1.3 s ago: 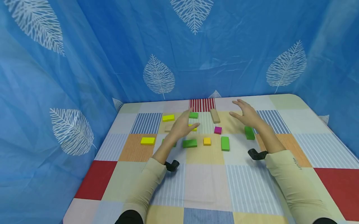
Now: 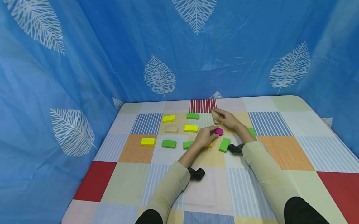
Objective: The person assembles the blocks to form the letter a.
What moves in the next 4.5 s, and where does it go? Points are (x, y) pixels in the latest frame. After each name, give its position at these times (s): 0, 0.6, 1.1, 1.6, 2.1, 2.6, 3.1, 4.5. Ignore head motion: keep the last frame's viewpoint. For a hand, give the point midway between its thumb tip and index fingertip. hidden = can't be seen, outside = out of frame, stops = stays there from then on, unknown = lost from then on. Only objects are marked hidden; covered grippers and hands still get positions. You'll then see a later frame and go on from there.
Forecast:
left hand: (220, 130) (220, 133) (218, 133) (218, 132) (218, 132) (218, 132) (218, 132) (227, 145)
right hand: (216, 113) (219, 116) (220, 118) (219, 120) (219, 122) (219, 122) (220, 126) unknown

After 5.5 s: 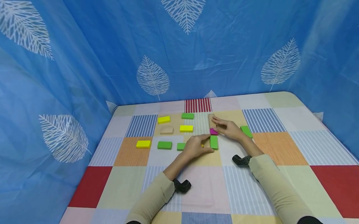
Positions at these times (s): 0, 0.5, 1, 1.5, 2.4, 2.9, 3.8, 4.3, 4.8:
left hand: (214, 143) (215, 141) (215, 141) (215, 141) (214, 141) (215, 141) (213, 139) (191, 113) (187, 112)

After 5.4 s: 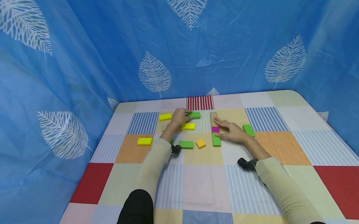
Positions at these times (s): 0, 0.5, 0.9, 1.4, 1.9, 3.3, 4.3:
green rectangular block: (194, 115) (203, 113) stops
yellow rectangular block: (165, 116) (165, 116) (165, 116) (165, 116) (165, 116) (189, 112) (192, 114)
left hand: (193, 115) (202, 113) (203, 112) (203, 112) (185, 109) (187, 112) (190, 115)

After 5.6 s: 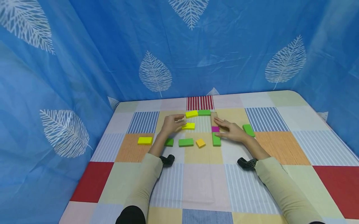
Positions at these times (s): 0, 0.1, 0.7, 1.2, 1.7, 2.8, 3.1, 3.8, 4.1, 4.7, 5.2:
yellow rectangular block: (189, 126) (189, 126) (195, 127) (204, 129) stops
plain wooden block: (168, 128) (168, 128) (168, 128) (168, 128) (168, 128) (168, 128) (169, 128) (182, 126) (190, 130) stops
left hand: (186, 118) (187, 120) (193, 127) (202, 128) (203, 128) (170, 123) (169, 126) (182, 126) (190, 128) stops

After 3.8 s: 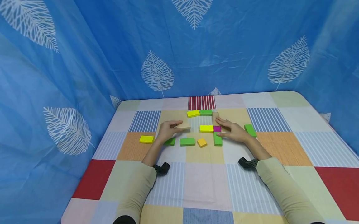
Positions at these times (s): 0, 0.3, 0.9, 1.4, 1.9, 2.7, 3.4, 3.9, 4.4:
plain wooden block: (183, 126) (191, 129) stops
orange square block: (202, 142) (202, 142) (202, 142) (202, 142) (202, 142) (202, 143) (216, 155) stops
left hand: (184, 125) (191, 128) (193, 129) (193, 129) (193, 129) (206, 142) (219, 156) (213, 151) (189, 142)

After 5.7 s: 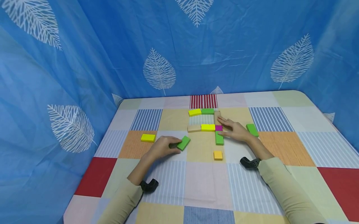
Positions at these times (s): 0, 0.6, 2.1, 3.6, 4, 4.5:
green rectangular block: (183, 143) (183, 143) (184, 135) stops
green rectangular block: hidden hidden hidden (169, 145) (193, 153) (204, 153)
left hand: (182, 146) (186, 144) (185, 136) (170, 147) (194, 154) (205, 154)

